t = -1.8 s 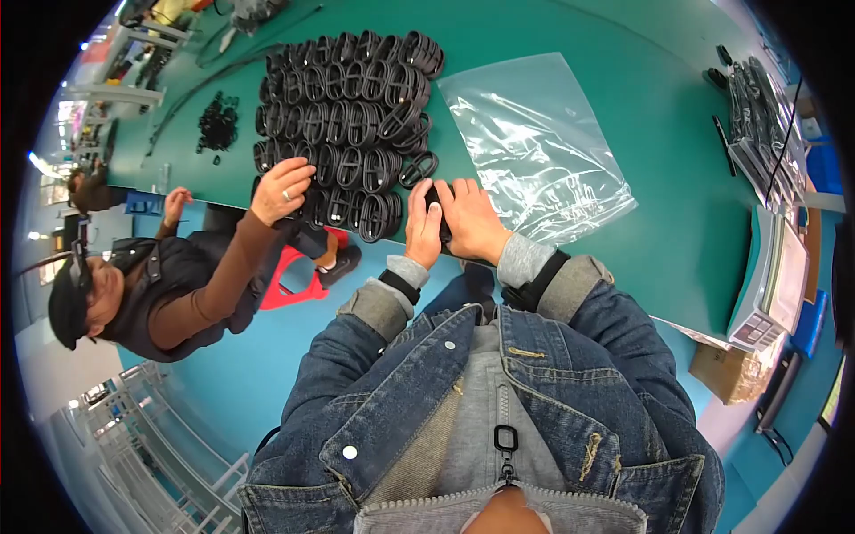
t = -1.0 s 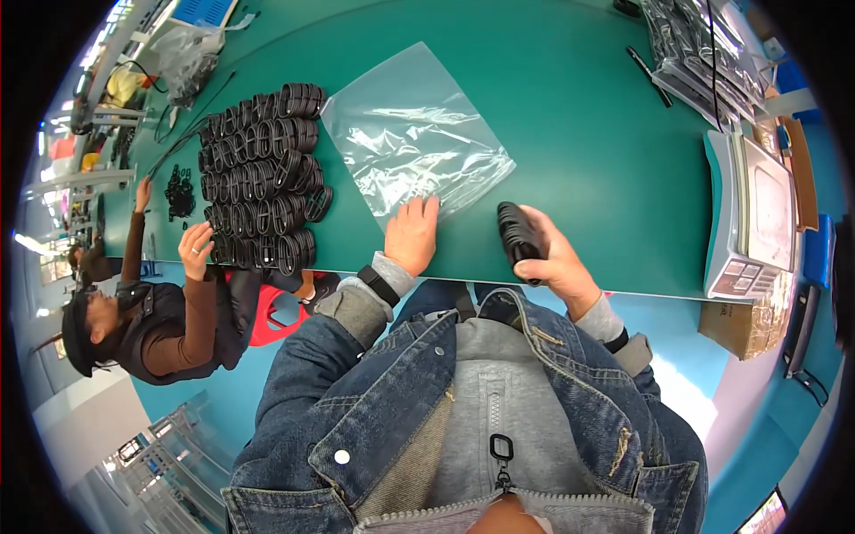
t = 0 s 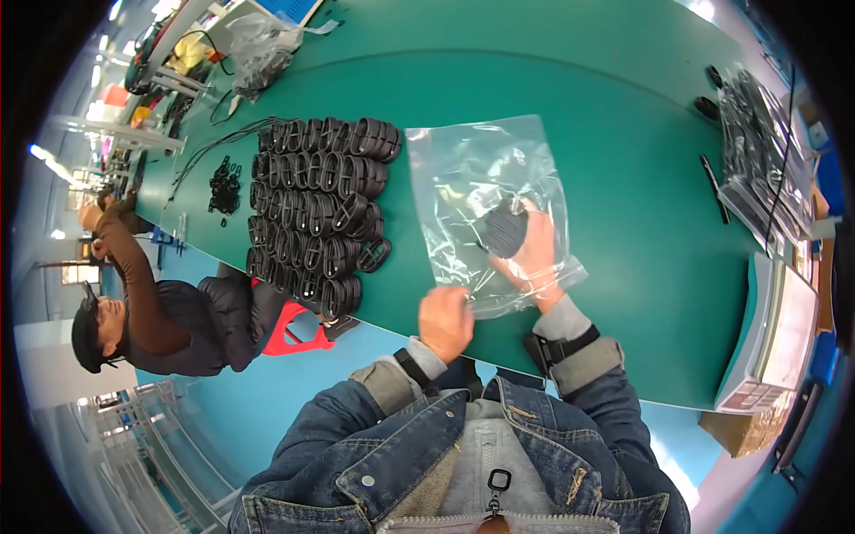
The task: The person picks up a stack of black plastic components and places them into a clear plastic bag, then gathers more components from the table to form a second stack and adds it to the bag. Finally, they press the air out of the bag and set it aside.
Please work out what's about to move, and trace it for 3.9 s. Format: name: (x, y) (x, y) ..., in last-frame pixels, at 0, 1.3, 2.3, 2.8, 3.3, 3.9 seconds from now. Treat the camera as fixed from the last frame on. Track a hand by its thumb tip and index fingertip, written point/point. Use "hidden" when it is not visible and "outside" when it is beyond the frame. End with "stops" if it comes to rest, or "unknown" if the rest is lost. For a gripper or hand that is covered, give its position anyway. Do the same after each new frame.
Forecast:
clear plastic bag: (492, 214) (481, 221) (479, 243) (484, 241) (490, 241) (490, 238)
stack of coiled black cables: (504, 230) (477, 199) (479, 173) (491, 168) (490, 165) (492, 161)
left hand: (468, 298)/(464, 290) (533, 325)/(552, 297) (499, 353)/(498, 364) (498, 347)/(493, 363) stops
right hand: (491, 249)/(526, 198) (471, 223)/(501, 173) (453, 193)/(501, 150) (477, 195)/(519, 157) (516, 187)/(517, 164) (480, 225)/(469, 198)

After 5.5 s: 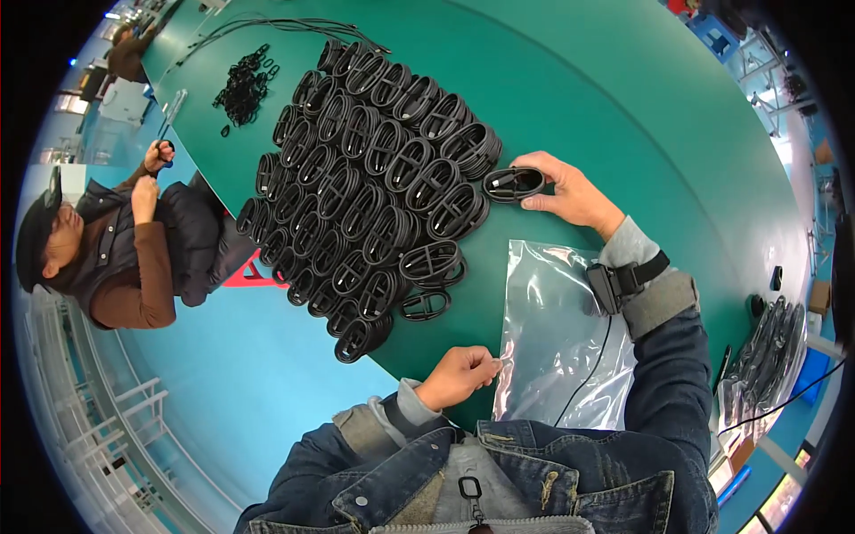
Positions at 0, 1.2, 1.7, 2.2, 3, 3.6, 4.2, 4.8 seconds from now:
clear plastic bag: (564, 340) (569, 363) stops
stack of coiled black cables: (514, 183) (564, 328) (481, 379) (455, 373) (412, 389) (450, 371) (455, 354) (456, 365)
coiled black cable: (425, 304) (425, 304) (425, 304) (425, 304) (428, 298) (472, 353) hidden hidden
left hand: (499, 362)/(489, 376) (550, 316)/(557, 246) (480, 354)/(488, 337) (445, 348)/(454, 331) (403, 351)/(425, 341) (453, 333)/(457, 323) (442, 310)/(441, 299) (455, 341)/(471, 313)
right hand: (523, 208)/(510, 162) (586, 320)/(560, 288) (484, 371)/(473, 355) (478, 345)/(469, 345) (447, 284)/(458, 265) (461, 371)/(471, 332) (452, 369)/(484, 323) (449, 384)/(484, 326)

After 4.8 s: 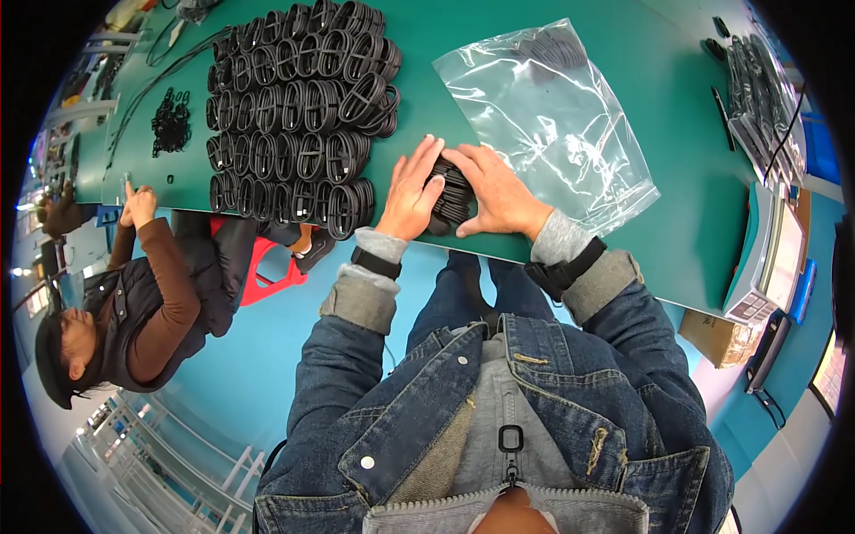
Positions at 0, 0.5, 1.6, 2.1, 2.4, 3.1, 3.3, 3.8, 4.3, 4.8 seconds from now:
clear plastic bag: (550, 124) (550, 124) (568, 132) (565, 127) (557, 126) (539, 123) (534, 125) (528, 121) stops
stack of coiled black cables: (449, 192) (444, 182) (655, 252) (588, 221) (585, 172) (486, 88) (483, 83) (481, 84) (476, 73) (462, 74)
left hand: (436, 173)/(436, 143) (432, 178)/(426, 145) (570, 240)/(579, 215) (559, 227)/(561, 216) (541, 235)/(542, 214) (552, 247)/(553, 234) (529, 243)/(517, 234) (519, 243)/(517, 252) (513, 243)/(512, 250) (521, 240)/(515, 246)
right hand: (461, 226)/(454, 146) (434, 196)/(471, 145) (624, 273)/(653, 229) (584, 242)/(596, 188) (569, 204)/(589, 155) (473, 121)/(519, 66) (483, 120)/(520, 66) (507, 97)/(514, 91) (511, 91)/(514, 75) (482, 131)/(469, 117)

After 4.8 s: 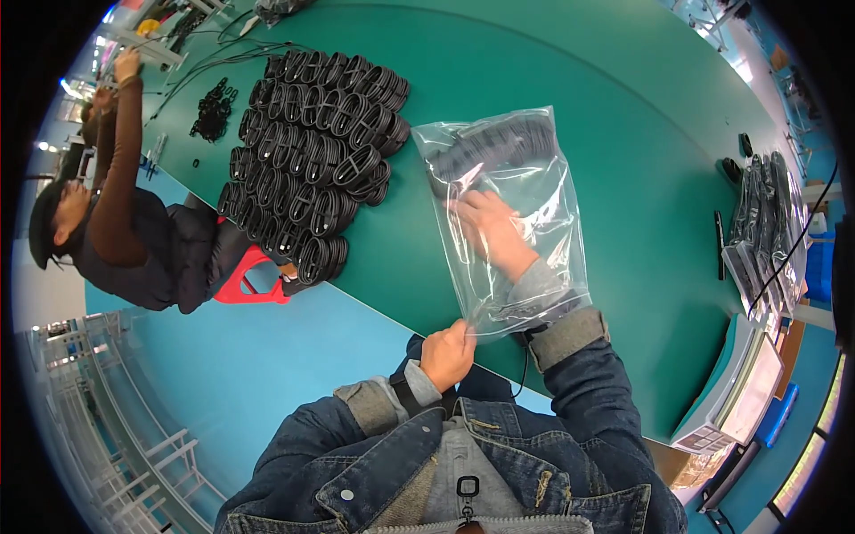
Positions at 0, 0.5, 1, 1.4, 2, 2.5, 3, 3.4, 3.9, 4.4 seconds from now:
clear plastic bag: (505, 220) (496, 213) (495, 210) (495, 207) (496, 204) (504, 191) stops
stack of coiled black cables: (458, 163) (451, 149) (452, 145) (449, 140) stops
stack of coiled black cables: (322, 259) (322, 259) (322, 259) (322, 259) (322, 259) (322, 259) (322, 259) (337, 258) (339, 262) (363, 260)
left hand: (472, 333)/(467, 337) (473, 333)/(465, 338) (471, 331)/(464, 337) (468, 329)/(462, 337) (466, 321)/(460, 330) (447, 326)/(431, 328) (354, 275)/(309, 262) (362, 276)/(323, 252) (351, 286)/(328, 262) (371, 285)/(349, 262)
right hand: (465, 222)/(456, 205) (452, 207)/(438, 178) (458, 189)/(466, 147) (462, 194)/(465, 160) (472, 195)/(469, 160) (520, 308)/(498, 272) (370, 250)/(378, 228) (344, 252)/(372, 236) (341, 254)/(368, 241) (374, 273)/(384, 238)

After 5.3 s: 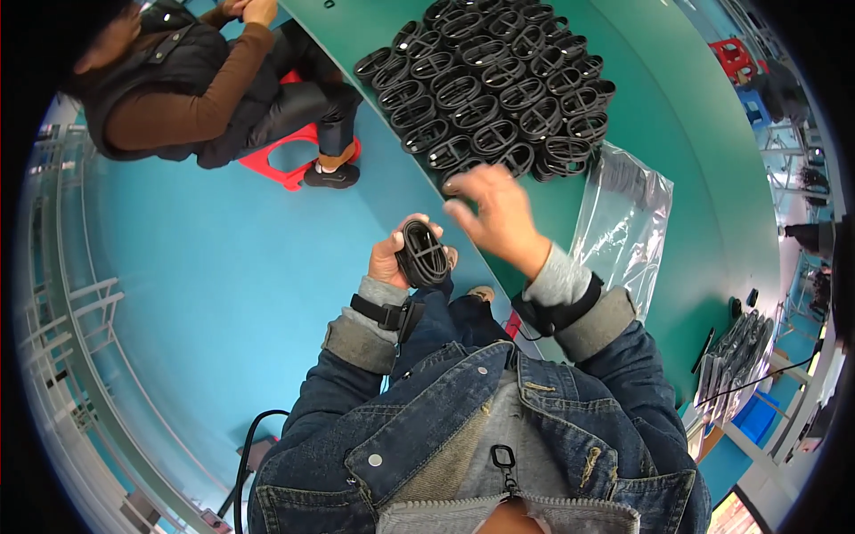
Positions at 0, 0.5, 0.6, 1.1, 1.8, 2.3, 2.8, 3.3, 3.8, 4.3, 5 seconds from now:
stack of coiled black cables: (422, 254) (415, 231) (413, 230) (432, 227) (543, 242) (547, 248) (543, 248) (550, 241) (540, 251) (645, 359) (605, 332)
left hand: (393, 233)/(423, 214) (392, 215)/(417, 203) (392, 213)/(417, 202) (413, 208)/(436, 199) (534, 224)/(530, 212) (531, 224)/(525, 216) (531, 236)/(545, 207) (531, 247)/(547, 215) (533, 241)/(550, 220) (601, 313)/(632, 279) (584, 297)/(610, 291)
right hand: (456, 220)/(445, 193) (483, 188)/(471, 168) (481, 188)/(471, 169) (488, 189)/(485, 159) (549, 238)/(566, 223) (524, 277)/(568, 229) (513, 274)/(561, 225) (516, 248)/(569, 227) (509, 265)/(556, 231) (609, 370)/(640, 336) (578, 335)/(619, 317)

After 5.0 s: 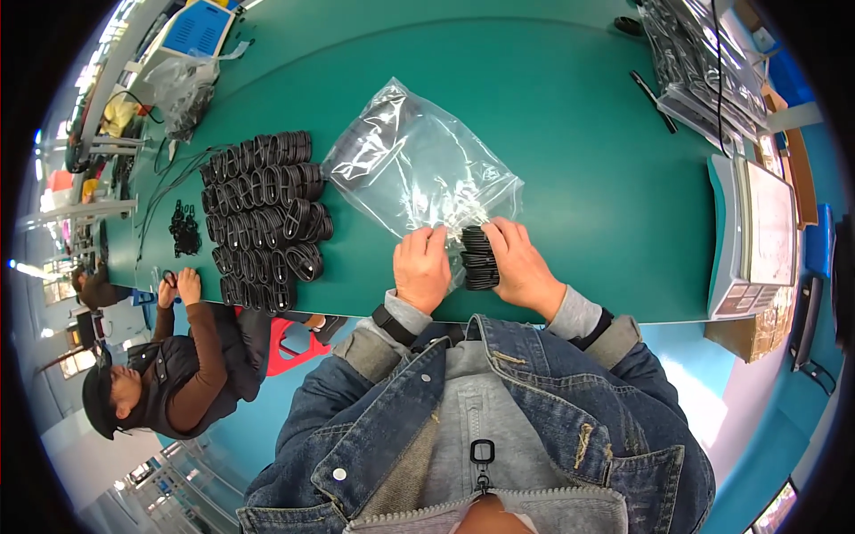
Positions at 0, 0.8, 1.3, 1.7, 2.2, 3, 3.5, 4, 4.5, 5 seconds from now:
stack of coiled black cables: (480, 258) (429, 155) (423, 154) (418, 163) (408, 157) (408, 157) (410, 164) (411, 160) stops
left hand: (443, 252)/(446, 226) (431, 285)/(430, 293) (442, 291)/(439, 303) (447, 292)/(444, 302) (450, 286)/(446, 295) (454, 285)/(454, 300) (451, 291)/(451, 308) stops
right hand: (487, 275)/(489, 224) (415, 176)/(456, 128) (408, 181)/(450, 130) (427, 211)/(428, 179) (418, 170)/(434, 153) (417, 179)/(428, 149) (422, 169)/(434, 149) (429, 163)/(443, 157) (433, 155)/(441, 146) (419, 165)/(429, 155)

